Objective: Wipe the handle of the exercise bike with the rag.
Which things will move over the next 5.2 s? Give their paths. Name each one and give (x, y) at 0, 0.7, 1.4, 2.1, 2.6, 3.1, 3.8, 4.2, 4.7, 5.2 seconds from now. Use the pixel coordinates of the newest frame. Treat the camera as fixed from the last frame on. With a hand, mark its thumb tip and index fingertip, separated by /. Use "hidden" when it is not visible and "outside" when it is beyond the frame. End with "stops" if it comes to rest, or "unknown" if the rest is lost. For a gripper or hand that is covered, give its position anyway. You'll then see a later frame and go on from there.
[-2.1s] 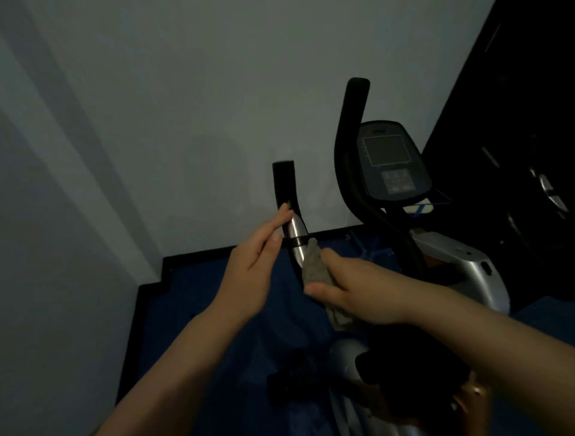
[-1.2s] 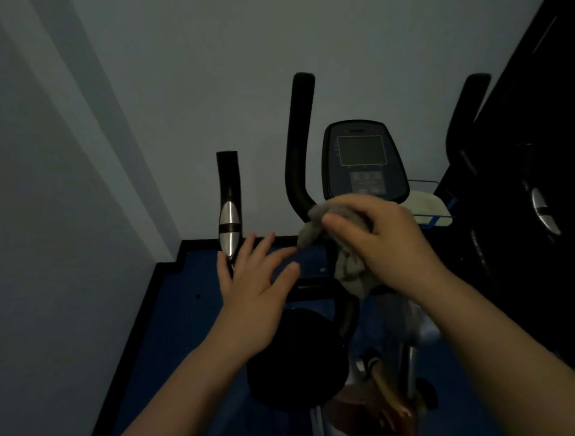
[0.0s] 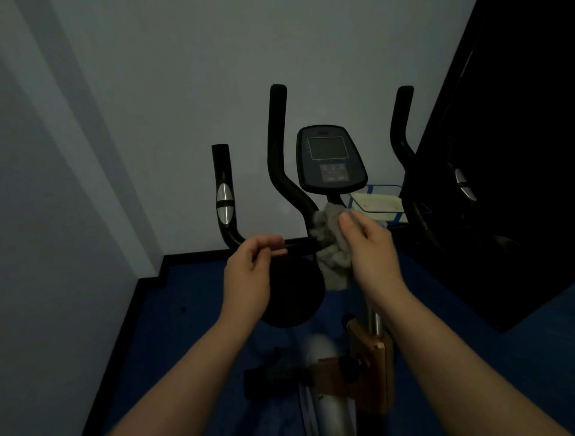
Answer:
grey cloth rag: (333, 245) (289, 258) (282, 254) (287, 284) (277, 265) (325, 234) (339, 223) (319, 199) (312, 196) (309, 200)
left hand: (265, 248)/(281, 240) (248, 245)/(268, 245) (257, 257)/(278, 257) (259, 256)/(281, 257) (265, 256)/(282, 263) (268, 242)/(282, 246) (300, 213)/(302, 232) (290, 188)/(300, 200) (291, 205)/(292, 218) (249, 216)/(262, 212)
right hand: (341, 216)/(326, 212) (292, 264)/(284, 245) (280, 253)/(277, 236) (276, 301)/(276, 284) (281, 274)/(280, 259) (318, 232)/(322, 218) (333, 215)/(333, 207) (316, 195)/(313, 190) (308, 210)/(308, 191) (308, 212)/(305, 195)

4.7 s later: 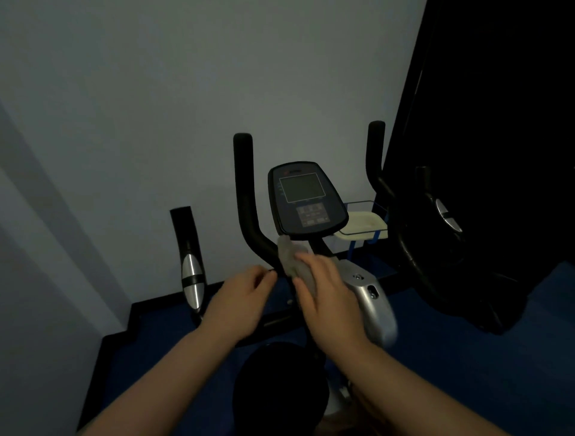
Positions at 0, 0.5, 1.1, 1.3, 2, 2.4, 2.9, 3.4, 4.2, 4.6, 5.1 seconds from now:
grey cloth rag: (296, 261) (293, 265) (267, 242) (270, 244) (266, 227) (255, 245) (249, 255) (266, 249) (255, 261) (260, 255) (260, 256)
left hand: (272, 270)/(275, 283) (224, 289)/(239, 282) (230, 292)/(239, 286) (231, 265)/(234, 266) (226, 255)/(229, 239) (232, 230)/(239, 219) (238, 225)/(241, 225) (248, 236)/(244, 225) (229, 232)/(235, 228) (220, 253)/(233, 249) (214, 250)/(230, 247)
right hand: (294, 278)/(290, 255) (294, 279)/(287, 259) (263, 219)/(257, 228) (265, 227)/(259, 233) (256, 225)/(267, 210) (260, 230)/(262, 215) (259, 233)/(252, 236) (285, 209)/(279, 204) (243, 243)/(258, 224) (257, 262)/(268, 238) (248, 260)/(266, 222)

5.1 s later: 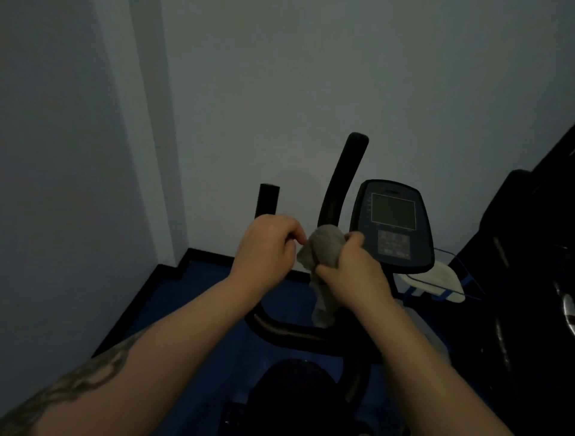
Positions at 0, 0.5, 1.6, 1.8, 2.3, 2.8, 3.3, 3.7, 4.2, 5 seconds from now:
grey cloth rag: (323, 263) (317, 266) (324, 266) (320, 255) (317, 249) (319, 265) (321, 243) (318, 271) (336, 285) (321, 256)
left hand: (284, 237)/(300, 241) (283, 240)/(297, 245) (297, 249)/(277, 263) (297, 247)/(278, 261) (298, 248)/(278, 260) (298, 247)/(279, 261) (298, 247)/(276, 261) (298, 247)/(278, 260) (297, 249)/(273, 261) (300, 248)/(279, 262)
right hand: (311, 261)/(343, 231) (303, 236)/(335, 221) (313, 267)/(340, 228) (301, 229)/(334, 205) (302, 211)/(335, 199) (307, 242)/(337, 221) (312, 190)/(342, 190) (305, 248)/(330, 230) (320, 294)/(346, 257) (306, 216)/(336, 210)

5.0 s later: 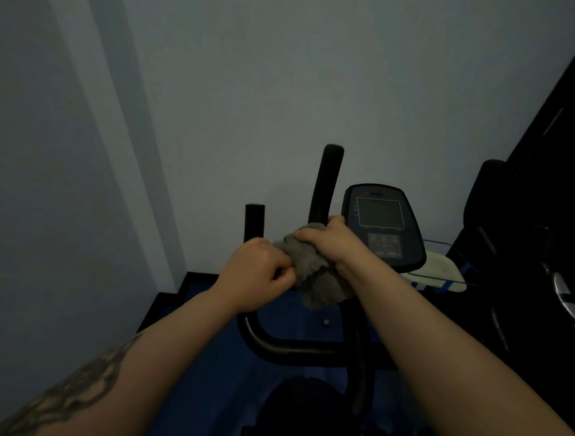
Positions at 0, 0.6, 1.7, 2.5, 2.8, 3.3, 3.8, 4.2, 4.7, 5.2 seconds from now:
grey cloth rag: (314, 267) (321, 292) (307, 262) (324, 280) (340, 265) (285, 343) (252, 323) (298, 349) (274, 335) (251, 240)
left hand: (291, 264)/(272, 280) (289, 260)/(269, 278) (291, 264)/(271, 280) (301, 260)/(297, 263) (320, 259)/(324, 247) (261, 319)/(258, 315) (240, 284)/(248, 280) (283, 345)/(289, 337) (243, 306)/(245, 271) (229, 261)/(235, 241)
right hand: (294, 231)/(324, 220) (309, 282)/(327, 249) (293, 237)/(314, 233) (315, 281)/(335, 264) (324, 268)/(352, 232) (274, 315)/(270, 314) (236, 297)/(236, 294) (298, 363)/(296, 338) (262, 334)/(277, 329) (248, 219)/(261, 221)

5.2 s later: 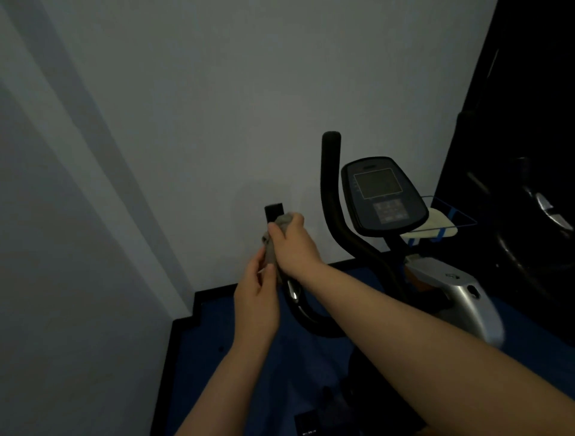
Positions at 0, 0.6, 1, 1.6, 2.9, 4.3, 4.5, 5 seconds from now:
grey cloth rag: (278, 238) (290, 275) (318, 327) (410, 278) (455, 272) (423, 264) (413, 260) (426, 264)
left hand: (269, 261)/(266, 243) (279, 289)/(284, 269) (283, 288)/(301, 291) (350, 268)/(368, 271) (403, 250)/(405, 258) (390, 236)/(364, 248) (390, 237)/(364, 247) (395, 245)/(364, 251)
right hand: (272, 219)/(281, 219) (273, 252)/(277, 247) (304, 326)/(306, 331) (410, 251)/(421, 231) (460, 280)/(463, 253) (422, 277)/(404, 262) (412, 270)/(395, 258) (426, 265)/(415, 259)

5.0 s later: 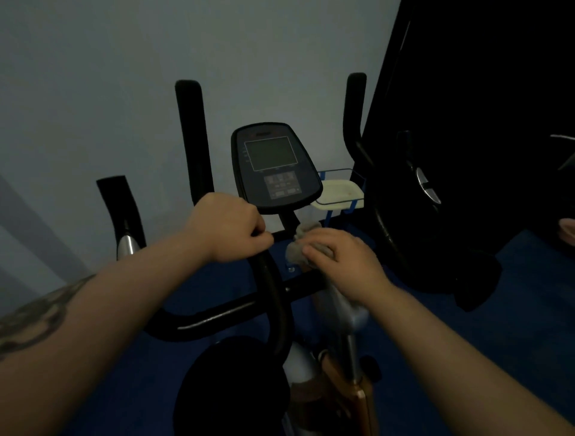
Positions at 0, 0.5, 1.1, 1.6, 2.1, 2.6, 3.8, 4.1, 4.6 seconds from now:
grey cloth rag: (305, 245) (317, 252) (342, 265) (327, 250) (307, 240) (306, 237) (259, 170) (268, 142) (271, 149)
left hand: (272, 225)/(239, 234) (274, 221)/(249, 240) (286, 238)/(267, 255) (276, 230)/(259, 256) (278, 233)/(263, 260) (274, 222)/(244, 236) (273, 234)/(243, 238) stops
right hand: (304, 246)/(296, 239) (305, 278)/(302, 266) (336, 285)/(333, 259) (327, 266)/(327, 241) (303, 246)/(293, 233) (301, 258)/(289, 232) (257, 196)/(243, 168) (251, 164)/(249, 137) (267, 171)/(260, 144)

